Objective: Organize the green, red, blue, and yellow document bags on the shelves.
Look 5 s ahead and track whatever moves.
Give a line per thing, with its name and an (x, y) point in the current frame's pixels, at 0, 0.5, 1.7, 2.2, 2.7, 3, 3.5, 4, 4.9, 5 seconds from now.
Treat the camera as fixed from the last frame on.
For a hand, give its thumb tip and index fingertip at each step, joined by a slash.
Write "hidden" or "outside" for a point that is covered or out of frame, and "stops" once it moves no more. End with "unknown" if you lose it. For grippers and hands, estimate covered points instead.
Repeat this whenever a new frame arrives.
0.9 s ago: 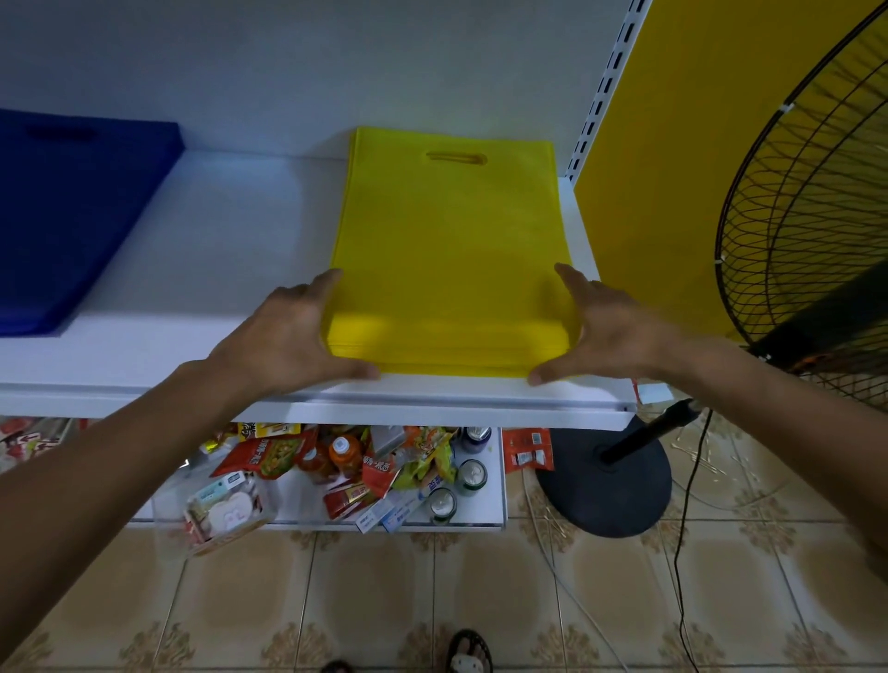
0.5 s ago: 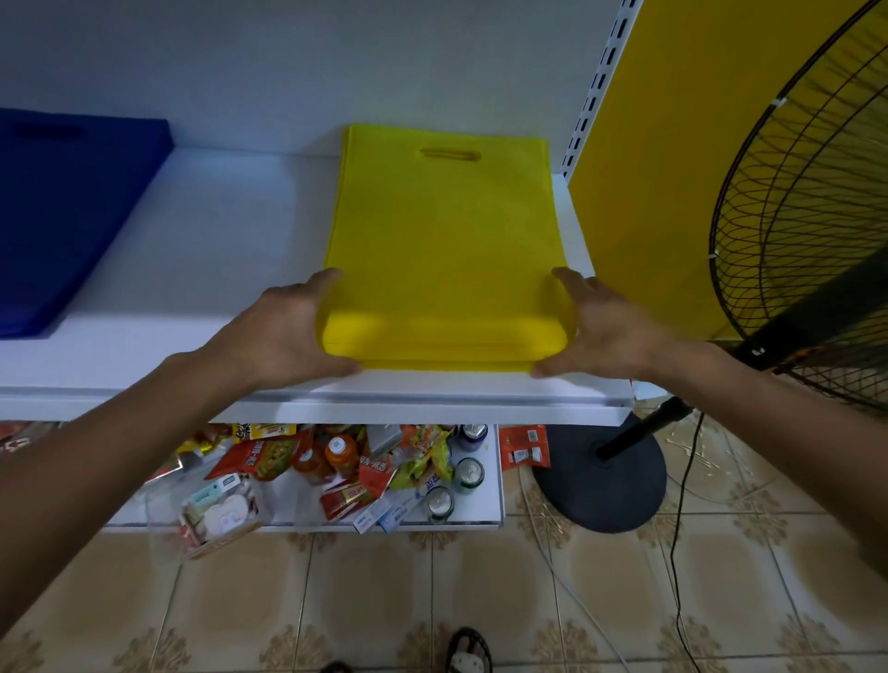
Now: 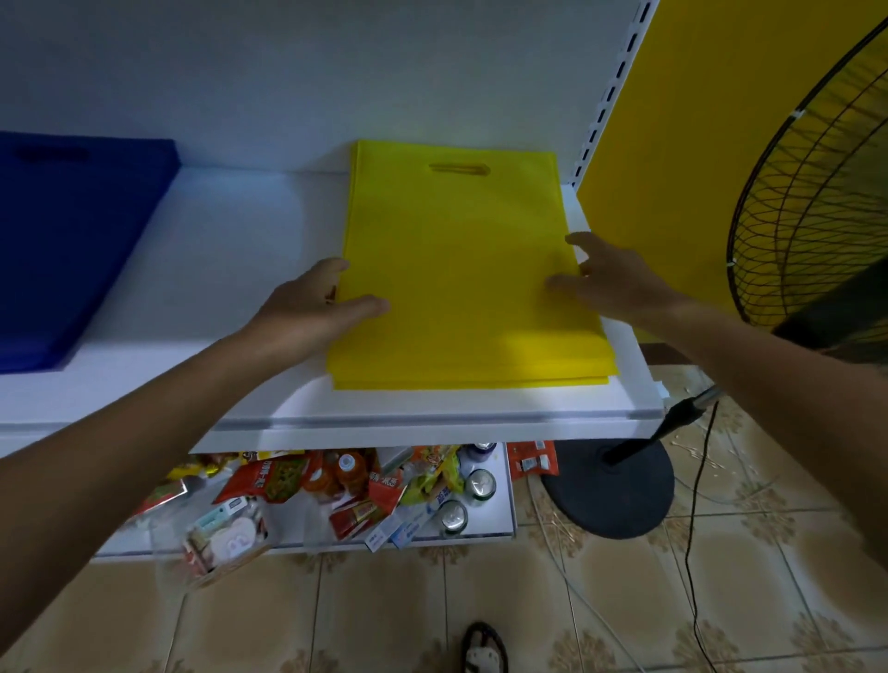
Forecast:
left hand: (386, 295)/(354, 252) (384, 234)/(343, 213) (386, 282)/(342, 247) (392, 378)/(351, 275) (372, 392)/(362, 286) (376, 376)/(360, 284) (381, 392)/(361, 295) (386, 371)/(360, 290) (386, 370)/(352, 275) (381, 367)/(350, 270)
right hand: (546, 274)/(565, 232) (526, 217)/(571, 187) (542, 270)/(574, 247) (547, 368)/(568, 284) (560, 386)/(566, 291) (561, 376)/(571, 288) (559, 383)/(569, 290) (561, 372)/(571, 301) (559, 366)/(577, 279) (561, 365)/(578, 278)

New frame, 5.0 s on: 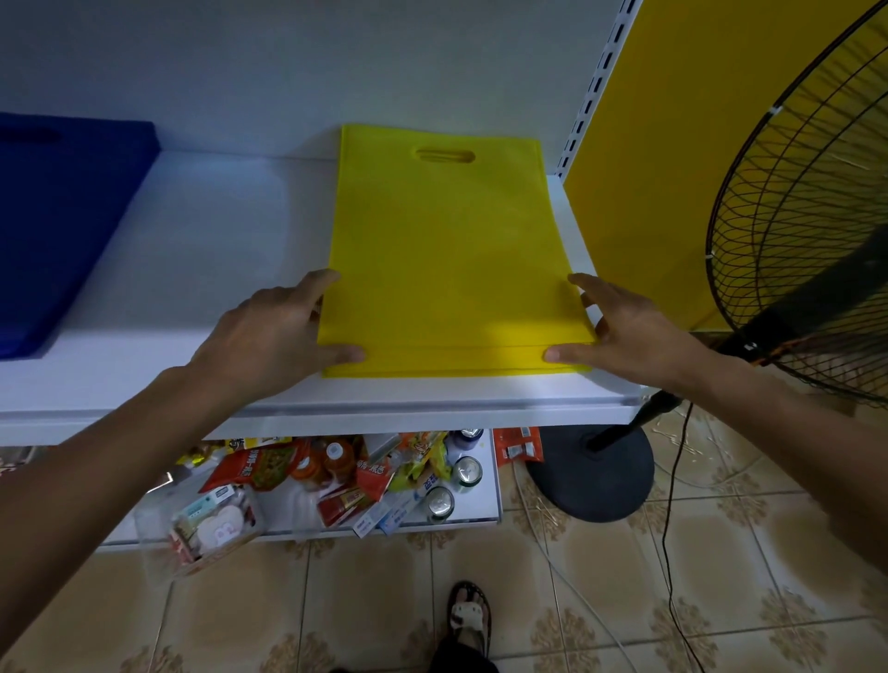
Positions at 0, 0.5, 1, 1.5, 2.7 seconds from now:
left hand: (368, 356)/(336, 259) (366, 349)/(346, 264) (385, 341)/(337, 252) (366, 222)/(315, 192) (394, 293)/(335, 238)
right hand: (545, 354)/(563, 269) (548, 352)/(561, 277) (566, 301)/(573, 261) (532, 199)/(565, 176) (539, 234)/(566, 219)

